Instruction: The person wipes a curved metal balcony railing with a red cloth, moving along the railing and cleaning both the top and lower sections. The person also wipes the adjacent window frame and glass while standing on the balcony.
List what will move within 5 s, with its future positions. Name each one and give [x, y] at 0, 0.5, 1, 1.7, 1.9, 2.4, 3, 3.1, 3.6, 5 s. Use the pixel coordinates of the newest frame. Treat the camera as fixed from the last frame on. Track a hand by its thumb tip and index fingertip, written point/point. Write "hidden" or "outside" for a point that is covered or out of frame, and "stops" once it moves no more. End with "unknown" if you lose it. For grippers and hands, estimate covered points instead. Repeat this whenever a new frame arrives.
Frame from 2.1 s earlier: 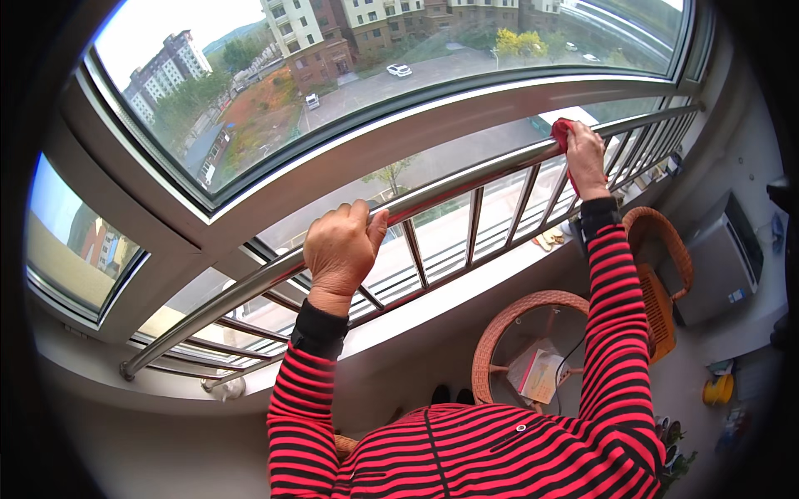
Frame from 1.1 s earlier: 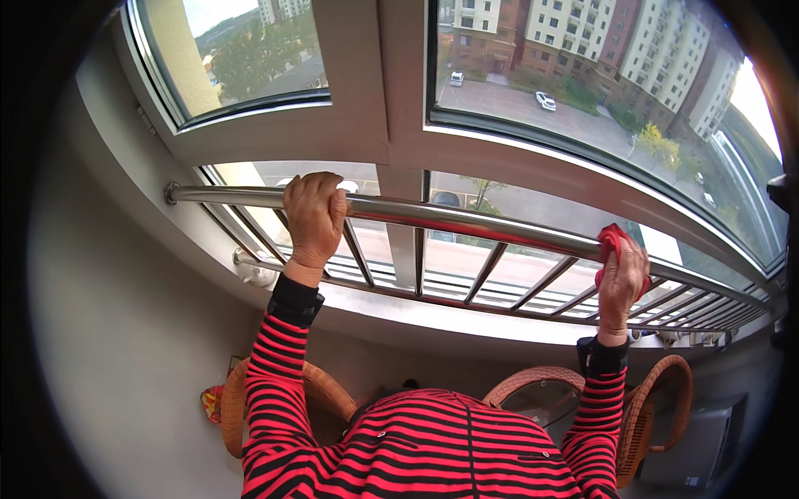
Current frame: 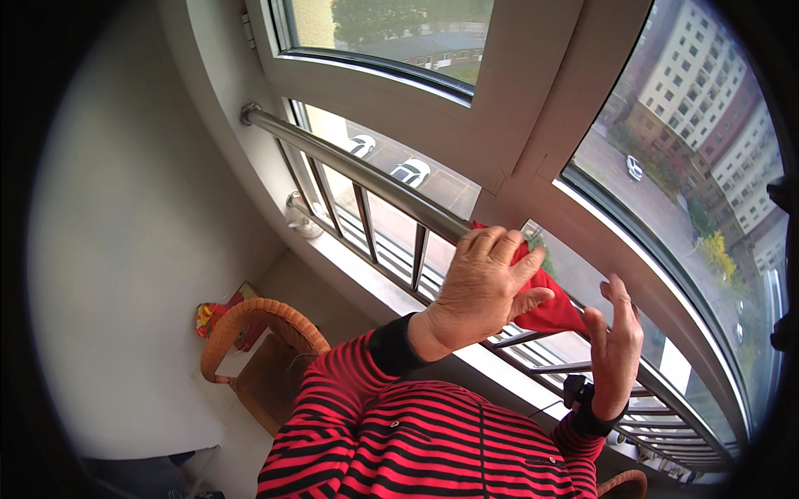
red cloth: [534, 287] [520, 255] [413, 194] [277, 126] [275, 124] [344, 153] [533, 271] [537, 272] [406, 186] [299, 135]
left hand: [549, 298]/[535, 248] [507, 277]/[521, 256] [401, 197]/[407, 175] [260, 117]/[266, 109] [257, 114]/[262, 108] [330, 153]/[334, 139] [537, 292]/[545, 267] [530, 293]/[543, 268] [393, 192]/[396, 170] [278, 124]/[286, 118]
right hand: [578, 308]/[611, 273] [590, 319]/[606, 294] [602, 321]/[613, 302] [620, 336]/[628, 315] [619, 335]/[628, 313] [613, 331]/[622, 310] [610, 329]/[614, 309] [608, 330]/[612, 312] [619, 337]/[620, 318] [626, 347]/[631, 329]

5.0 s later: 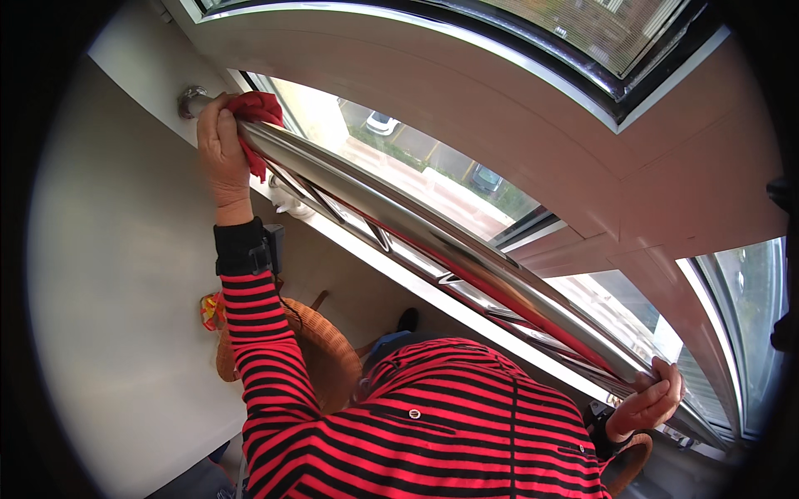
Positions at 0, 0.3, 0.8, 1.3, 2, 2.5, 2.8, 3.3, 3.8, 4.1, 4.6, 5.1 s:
red cloth: [255, 116] [284, 132] [412, 195] [572, 299] [627, 342] [493, 240] [346, 162] [224, 111] [261, 135] [357, 180] [617, 333] [659, 376]
left hand: [220, 113]/[230, 98] [251, 130]/[262, 112] [390, 198]/[387, 171] [565, 314]/[564, 281] [605, 367]/[631, 349] [468, 259]/[468, 212] [304, 157]/[319, 134] [194, 103]/[209, 96] [227, 116]/[244, 113] [325, 156]/[331, 150] [609, 347]/[617, 319] [630, 401]/[675, 375]
right hand: [666, 382]/[675, 362] [665, 378]/[671, 360] [651, 372]/[664, 358] [640, 366]/[655, 362] [672, 365]/[682, 358] [676, 369]/[683, 358] [679, 372]/[686, 359] [678, 378]/[686, 363] [678, 375]/[685, 363] [673, 372]/[682, 365] [660, 372]/[674, 368] [662, 378]/[679, 372]

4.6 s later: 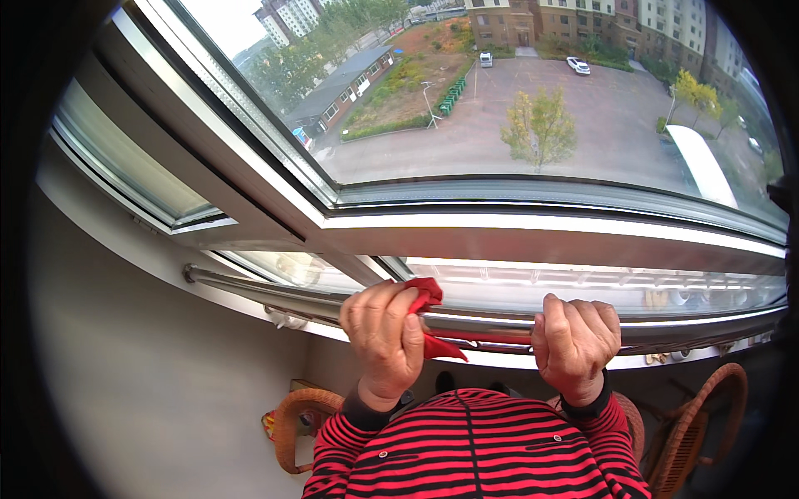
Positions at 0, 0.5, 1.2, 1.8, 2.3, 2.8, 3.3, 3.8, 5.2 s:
red cloth: [422, 299] [520, 317] [451, 323] [634, 311] [664, 313] [755, 308] [773, 303] [743, 309] [786, 254]
left hand: [415, 314]/[412, 289] [519, 360]/[525, 303] [397, 297]/[385, 289] [396, 306]/[380, 306] [361, 282]/[361, 289] [361, 289]/[363, 284] [364, 283]/[364, 283] [366, 278]/[366, 294] [367, 287]/[368, 298]
right hand: [541, 312]/[549, 297] [540, 317]/[555, 297] [438, 325]/[463, 294] [627, 333]/[637, 306] [645, 318]/[657, 308] [765, 305]/[761, 294] [782, 294]/[780, 290] [727, 333]/[744, 310] [789, 259]/[790, 248]

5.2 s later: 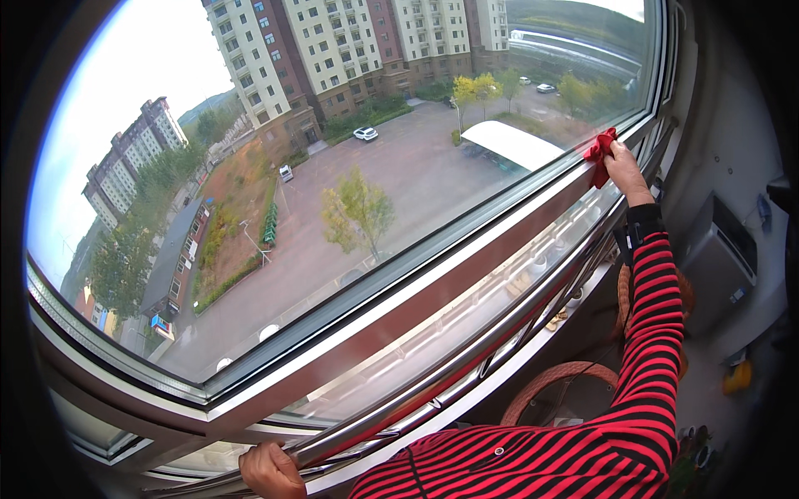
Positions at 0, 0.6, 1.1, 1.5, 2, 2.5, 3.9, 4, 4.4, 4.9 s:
red cloth: [601, 152] [471, 245] [282, 361] [237, 370] [347, 335] [550, 196] [346, 254] [283, 298] [201, 370] [479, 73]
left hand: [271, 445]/[280, 453] [298, 445]/[293, 451] [307, 440]/[299, 445] [306, 440]/[298, 441] [297, 444]/[293, 448] [285, 446]/[287, 451] [298, 442]/[294, 448] stops
right hand: [606, 152]/[601, 144] [493, 255]/[489, 239] [310, 370]/[298, 360] [241, 411]/[236, 401] [368, 332]/[351, 322] [562, 183]/[551, 168] [346, 241]/[350, 227] [285, 298]/[282, 290] [217, 403]/[209, 394] [474, 46]/[486, 19]

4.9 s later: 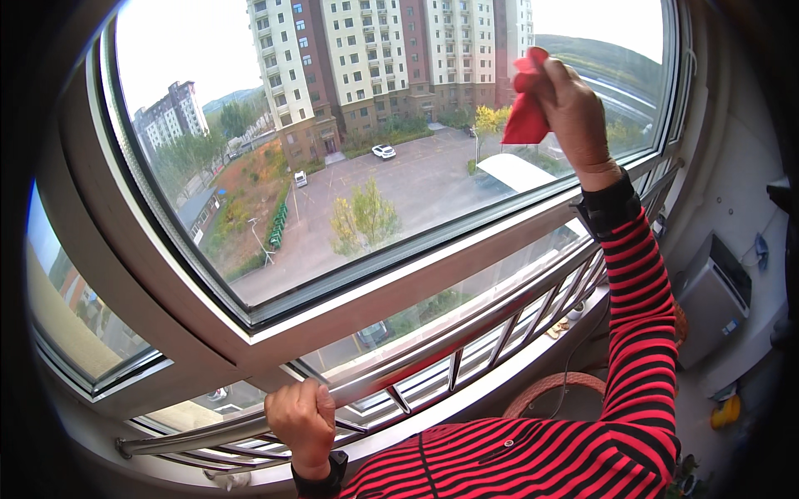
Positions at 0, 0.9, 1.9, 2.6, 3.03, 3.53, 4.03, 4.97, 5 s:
red cloth: [528, 100] [591, 62] [197, 204] [260, 397] [258, 423] [47, 190] hidden [206, 326] [209, 327]
left hand: [325, 385]/[318, 396] [324, 386]/[319, 396] [340, 381]/[329, 395] [315, 455]/[207, 450] [320, 418]/[250, 423] unknown
right hand: [528, 81]/[538, 64] [589, 46]/[599, 43] [216, 229]/[175, 220] [276, 390]/[256, 367] [293, 452]/[255, 414] [403, 363]/[377, 335] [412, 354]/[393, 332] [411, 357]/[398, 338] [411, 357]/[398, 338]

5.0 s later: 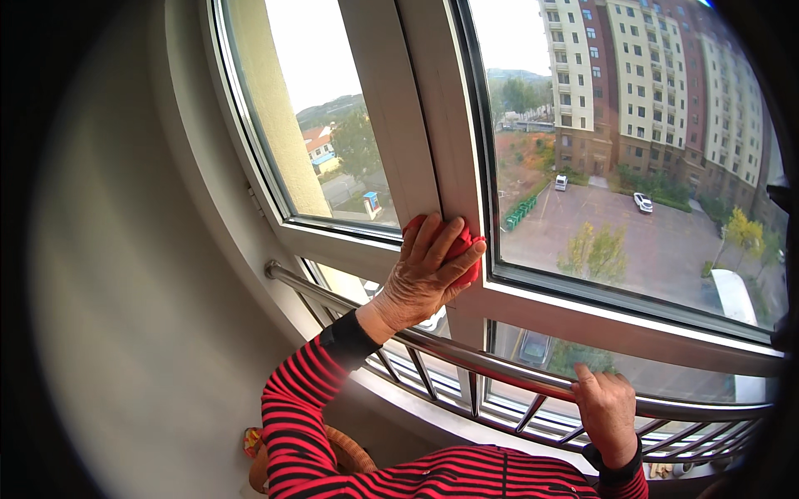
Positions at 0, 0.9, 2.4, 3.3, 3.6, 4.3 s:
red cloth: [454, 249] [416, 205] [289, 227] [254, 146] [286, 216] [374, 245]
left hand: [463, 278]/[484, 245] [439, 231]/[433, 187] [292, 225]/[277, 220] [264, 150]/[251, 130] [288, 216]/[277, 193] [379, 266]/[374, 229]
right hand: [574, 390]/[580, 368] [585, 386]/[587, 368] [613, 368]/[614, 360] [611, 374]/[613, 364] [607, 373]/[609, 362] [596, 372]/[601, 360]

